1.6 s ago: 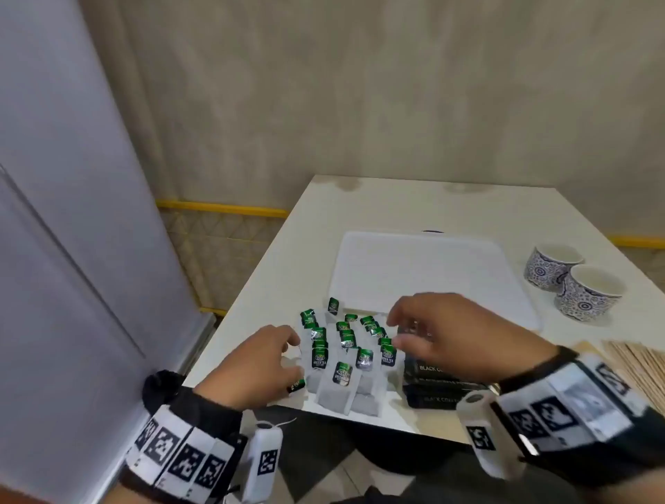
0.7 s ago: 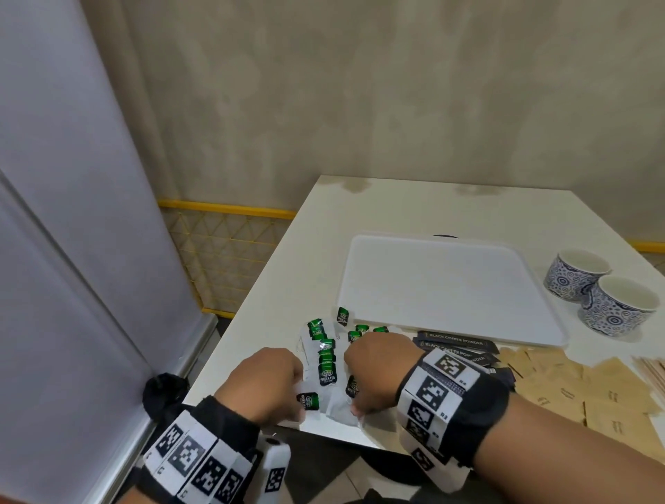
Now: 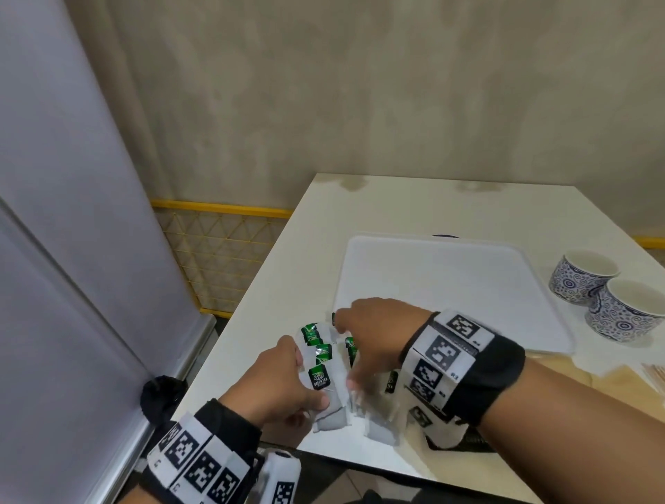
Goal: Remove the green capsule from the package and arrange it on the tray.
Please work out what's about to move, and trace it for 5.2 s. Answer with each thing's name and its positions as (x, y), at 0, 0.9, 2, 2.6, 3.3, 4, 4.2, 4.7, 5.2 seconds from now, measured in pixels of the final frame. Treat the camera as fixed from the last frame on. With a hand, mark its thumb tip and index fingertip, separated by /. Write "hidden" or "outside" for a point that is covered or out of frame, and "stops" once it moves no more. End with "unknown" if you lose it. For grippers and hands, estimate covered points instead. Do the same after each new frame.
green-tagged tea bag: hidden hidden (329, 300) (359, 264) (366, 267) (365, 233) (365, 237) (360, 237) hidden
green-tagged tea bag: hidden hidden hidden hidden hidden (311, 261) (315, 256) (325, 263) (324, 247)
left hand: (331, 403)/(302, 365) (322, 421)/(304, 371) (345, 299)/(357, 310) (358, 257)/(379, 269) (358, 274)/(362, 266) (329, 265)/(335, 261) (337, 264)/(340, 261) (333, 272)/(338, 247) (339, 253)/(337, 232)
right hand: (350, 383)/(343, 334) (332, 415)/(316, 375) (339, 312)/(332, 257) (366, 256)/(370, 265) (365, 262)/(371, 264) (374, 226)/(372, 230) (371, 231)/(373, 233) (366, 230)/(371, 229) (332, 254)/(332, 244)

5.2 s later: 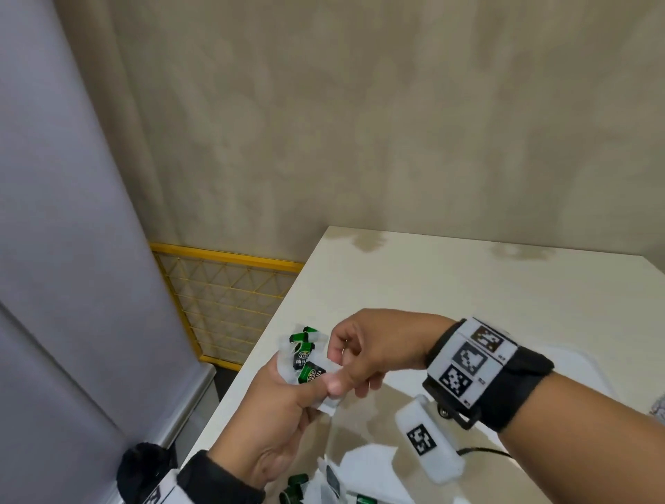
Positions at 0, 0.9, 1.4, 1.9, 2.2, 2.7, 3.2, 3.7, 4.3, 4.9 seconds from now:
green-tagged tea bag: (317, 381) (378, 327) (370, 328) (371, 329) (371, 328) (372, 325) (373, 322) (373, 322) (373, 322) hidden
green-tagged tea bag: hidden (292, 381) (292, 382) (299, 383) (305, 380) (323, 370) (340, 377) (370, 342) (369, 338) (371, 332)
green-tagged tea bag: hidden hidden hidden hidden hidden hidden (308, 359) (292, 356) (307, 365) (333, 369)
green-tagged tea bag: hidden hidden hidden hidden hidden hidden (282, 353) (261, 351) (281, 354) (298, 355)
left hand: (340, 384)/(338, 349) (311, 364)/(314, 366) (310, 366)/(313, 369) (316, 369)/(319, 371) (318, 358)/(329, 363) (324, 361)/(325, 347) (297, 356)/(308, 345) (281, 350)/(284, 346) (299, 359)/(304, 351) (329, 368)/(327, 349)
right hand: (328, 389)/(331, 367) (382, 333)/(394, 343) (375, 336)/(387, 339) (378, 335)/(384, 332) (380, 332)/(390, 337) (325, 374)/(343, 370) (350, 377)/(362, 368) (374, 344)/(379, 350) (376, 343)/(383, 349) (336, 353)/(341, 365)

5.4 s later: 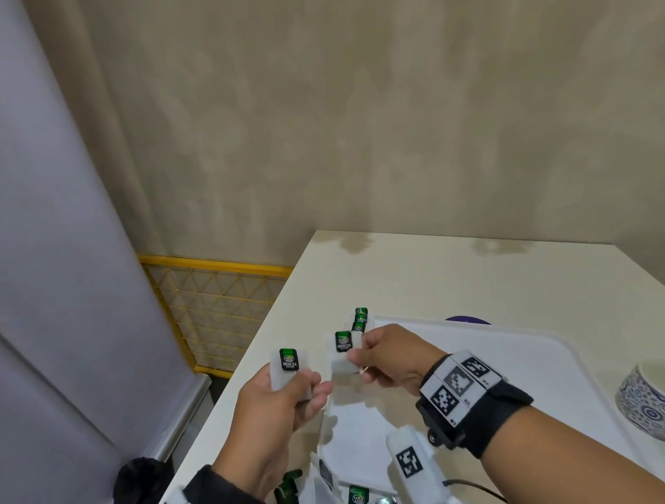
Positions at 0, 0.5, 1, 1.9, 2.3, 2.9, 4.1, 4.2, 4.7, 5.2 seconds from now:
green-tagged tea bag: (344, 350) (355, 348) (356, 342) (357, 338) hidden hidden hidden hidden hidden hidden
green-tagged tea bag: (289, 370) (276, 376) (295, 378) (354, 361) (353, 357) stops
green-tagged tea bag: hidden hidden hidden hidden hidden hidden outside outside outside (318, 452)
green-tagged tea bag: hidden hidden hidden hidden hidden hidden hidden hidden outside (339, 497)
left hand: (309, 371)/(314, 367) (292, 375)/(292, 362) (303, 377)/(313, 363) (300, 395)/(293, 372) (292, 402)/(284, 378) outside/(314, 493) outside/(310, 481) outside/(315, 476) outside/(345, 485) outside
right hand: (347, 354)/(361, 360) (358, 350)/(378, 356) (358, 347)/(371, 354) (362, 357)/(373, 361) (370, 360)/(374, 358) outside/(347, 490) outside outside outside/(316, 494) (320, 449)/(321, 432)

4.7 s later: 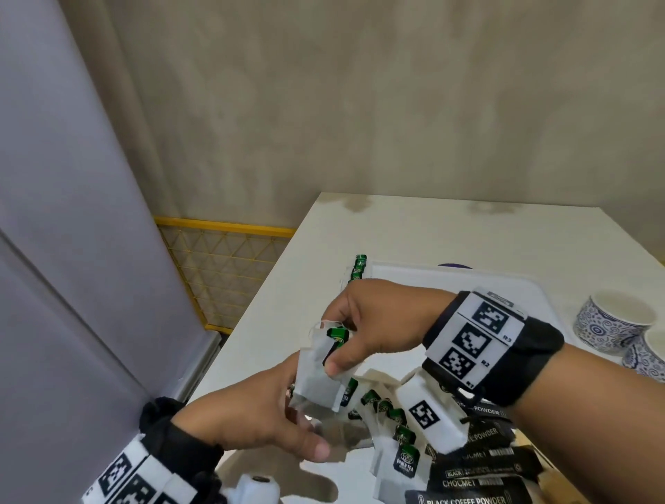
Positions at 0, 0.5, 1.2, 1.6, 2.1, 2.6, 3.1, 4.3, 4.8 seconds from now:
green-tagged tea bag: (325, 366) (325, 311) (327, 331) (325, 295) (339, 263) (351, 297) (352, 298) (353, 286) hidden
green-tagged tea bag: (348, 395) (339, 350) (350, 375) (351, 325) (335, 318) (318, 322) (315, 321) (342, 307) (349, 305)
green-tagged tea bag: hidden hidden hidden hidden (305, 302) (290, 306) stops
left hand: (332, 454)/(344, 360) (331, 388)/(323, 398) (344, 372)/(359, 339) (348, 317)/(342, 291) (328, 328)/(327, 296) (312, 329)/(313, 299) (310, 328)/(308, 298) (311, 317)/(311, 301) (309, 318)/(308, 305)
right hand: (322, 368)/(323, 356) (326, 319)/(327, 310) (320, 344)/(323, 327) (329, 297)/(346, 294) (351, 264)/(359, 266) (362, 302)/(365, 305) (363, 301)/(368, 294) (347, 315)/(352, 320) (357, 312)/(361, 316)

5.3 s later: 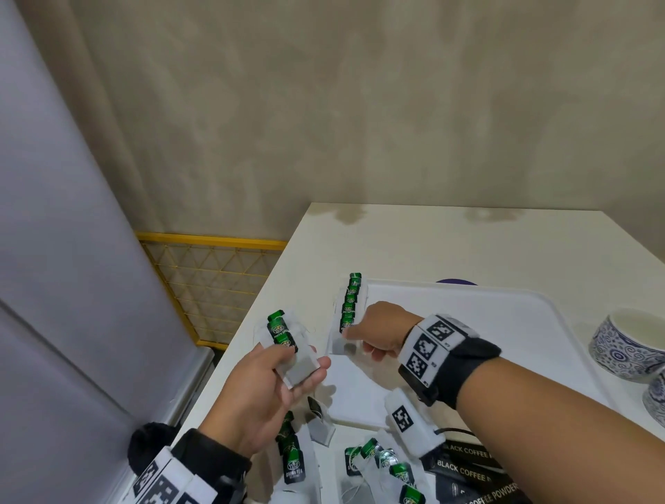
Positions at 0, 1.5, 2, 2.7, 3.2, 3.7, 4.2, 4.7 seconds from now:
green-tagged tea bag: (344, 334) (347, 320) hidden hidden hidden hidden hidden hidden
green-tagged tea bag: (293, 355) (341, 345) (342, 343) (342, 343) (342, 343) hidden hidden hidden
green-tagged tea bag: hidden (278, 344) (294, 346) (318, 356) (342, 355) (340, 356) hidden hidden
green-tagged tea bag: hidden hidden hidden (282, 338) (270, 341) (278, 342) (309, 349) (310, 370)
left hand: (295, 350)/(306, 338) (280, 340)/(293, 344) (297, 349)/(306, 337) (298, 343)/(303, 330) (279, 340)/(283, 324) (285, 347)/(293, 333) (317, 357)/(323, 342) (291, 340)/(305, 346)
right hand: (347, 335)/(361, 348) (351, 348)/(361, 356) (334, 332)/(352, 338) (327, 357)/(342, 356) (352, 355)/(359, 365) (353, 362)/(358, 369) (312, 338)/(312, 327) (318, 361)/(320, 357)

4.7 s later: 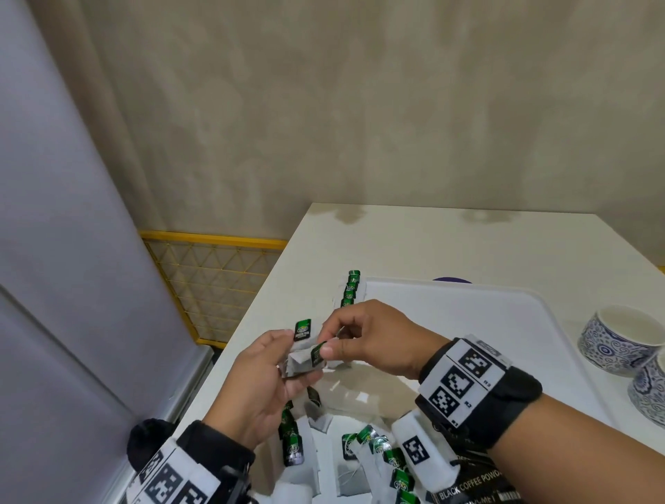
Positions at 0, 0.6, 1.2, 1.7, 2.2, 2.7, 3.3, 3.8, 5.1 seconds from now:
green-tagged tea bag: (310, 358) (344, 354) (337, 360) (335, 372) (335, 372) hidden hidden hidden hidden
green-tagged tea bag: (302, 333) (279, 335) (287, 335) (309, 337) (338, 365) (333, 372) (336, 365) stops
green-tagged tea bag: hidden hidden hidden hidden (281, 344) (283, 346) (296, 350) (320, 351) (338, 382)
left hand: (291, 330)/(305, 337) (263, 327)/(273, 330) (271, 330)/(281, 333) (295, 329)/(305, 337) (284, 348)/(282, 329) (288, 348)/(278, 325) (299, 348)/(285, 324) (315, 349)/(302, 315) (337, 433)/(338, 415)
right hand: (318, 350)/(320, 345) (348, 343)/(352, 343) (345, 352)/(350, 351) (309, 328)/(321, 328) (350, 365)/(349, 351) (342, 375)/(351, 365) (330, 329)/(349, 337) (327, 368)/(328, 330) (401, 484)/(364, 406)

